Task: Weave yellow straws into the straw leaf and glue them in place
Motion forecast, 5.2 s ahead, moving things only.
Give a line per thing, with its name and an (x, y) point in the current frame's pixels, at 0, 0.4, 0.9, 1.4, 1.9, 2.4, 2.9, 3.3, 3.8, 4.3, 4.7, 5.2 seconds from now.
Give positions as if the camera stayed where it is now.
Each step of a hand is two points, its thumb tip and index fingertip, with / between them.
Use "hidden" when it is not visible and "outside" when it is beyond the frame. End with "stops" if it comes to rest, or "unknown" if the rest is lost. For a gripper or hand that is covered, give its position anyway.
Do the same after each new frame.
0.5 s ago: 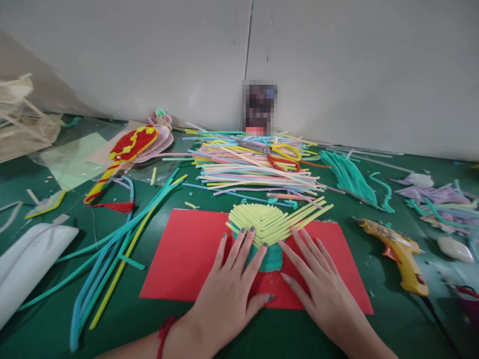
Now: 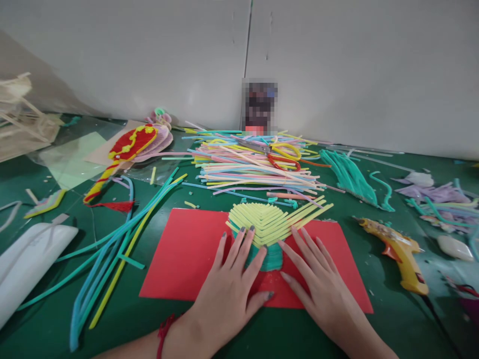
left hand: (268, 288)/(267, 248) (268, 286)/(266, 248) (268, 287)/(267, 249) (271, 291)/(274, 252) (222, 214)/(224, 218) (227, 218)/(229, 215) stops
right hand: (284, 273)/(279, 243) (284, 272)/(280, 243) (284, 271)/(284, 237) (288, 268)/(287, 236) (273, 250)/(262, 234) (259, 253)/(242, 239) (259, 252)/(241, 239) (258, 251)/(242, 237) (257, 251)/(242, 237) (258, 251)/(243, 238) (258, 251)/(243, 237) (263, 252)/(246, 234)

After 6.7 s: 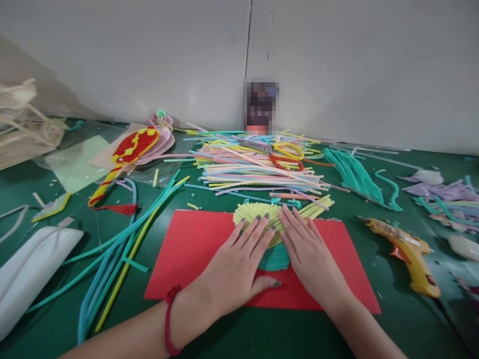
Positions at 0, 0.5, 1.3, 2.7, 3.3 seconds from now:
left hand: (282, 283)/(277, 233) (270, 256)/(256, 212) (271, 263)/(266, 235) (253, 194)/(257, 193) (240, 177)/(245, 170)
right hand: (284, 235)/(276, 209) (283, 235)/(274, 211) (302, 219)/(293, 210) (264, 173)/(258, 177) (264, 175)/(259, 177)

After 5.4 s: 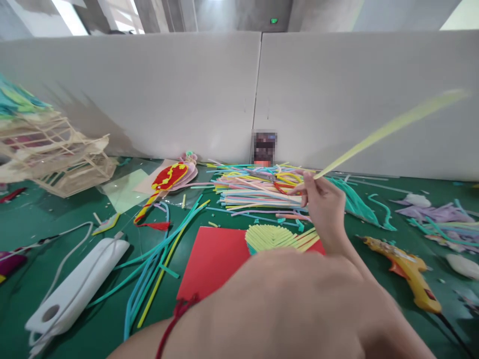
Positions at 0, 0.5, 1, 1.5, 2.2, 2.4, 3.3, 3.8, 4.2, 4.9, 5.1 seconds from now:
yellow straw: (385, 132) (286, 251) (303, 255) (320, 252) (312, 257) (300, 251) (326, 273) (338, 297) (321, 310) (301, 311) (302, 312)
right hand: (306, 176)/(293, 179) (313, 243)/(300, 234) (288, 261)/(281, 261) (297, 254)/(292, 259) (289, 262)/(283, 264) (290, 253)/(289, 257) (310, 268)/(306, 266) (314, 289)/(306, 279) (297, 308)/(288, 297) (304, 312)/(298, 306) (306, 315)/(297, 308)

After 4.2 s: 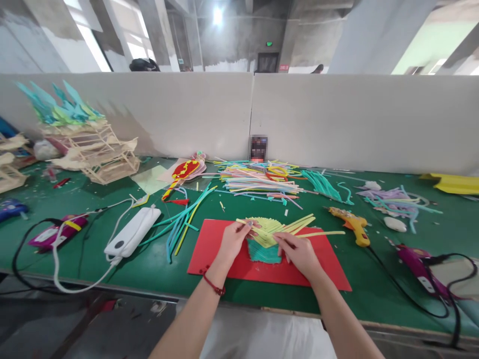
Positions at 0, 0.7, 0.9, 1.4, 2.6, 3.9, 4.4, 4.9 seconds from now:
yellow straw: (290, 236) (277, 234) (277, 234) (285, 245) (314, 260) (301, 252) (297, 253) (291, 250)
left hand: (253, 221)/(256, 222) (256, 227)/(256, 226) (256, 226)/(257, 227) (242, 220)/(243, 217) (262, 263)/(252, 228) (245, 237)/(244, 221) (244, 236)/(244, 223) (245, 232)/(245, 222)
right hand: (276, 237)/(272, 237) (279, 236)/(277, 237) (280, 236)/(276, 238) (276, 244)/(273, 246) (292, 238)/(288, 235) (282, 234)/(280, 238) (278, 238)/(276, 240) (275, 241)/(271, 241)

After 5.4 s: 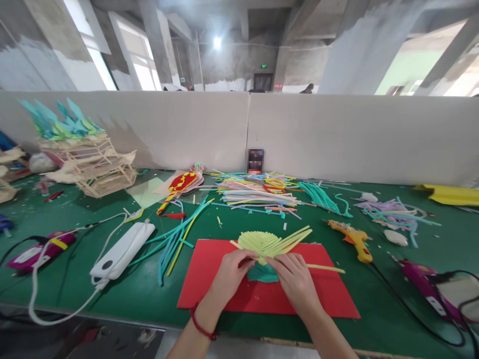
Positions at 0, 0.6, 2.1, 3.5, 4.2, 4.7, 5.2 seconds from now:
yellow straw: (286, 263) (276, 267) (299, 276) (296, 275) (301, 275) (305, 273) (300, 257)
left hand: (255, 259)/(260, 260) (257, 266)/(265, 269) (244, 257)/(251, 247) (252, 275)/(251, 257) (257, 279)/(256, 258) (263, 286)/(262, 261) (264, 286)/(262, 262)
right hand: (277, 265)/(263, 259) (273, 265)/(263, 264) (269, 274)/(269, 278) (269, 274)/(271, 281) (270, 273)/(271, 279) (271, 268)/(269, 270) (272, 262)/(268, 269)

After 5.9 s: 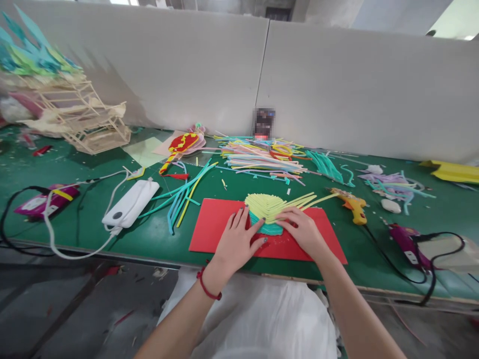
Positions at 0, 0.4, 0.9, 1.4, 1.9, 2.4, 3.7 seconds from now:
yellow straw: (293, 210) (297, 220) (290, 210) (288, 209) (288, 209) (286, 208) (285, 215)
right hand: (279, 219)/(275, 220) (287, 232)/(284, 219) (274, 222)/(271, 221) (270, 217)/(270, 222) (271, 220)/(270, 224) (269, 217)/(268, 223) (285, 222)/(280, 221)

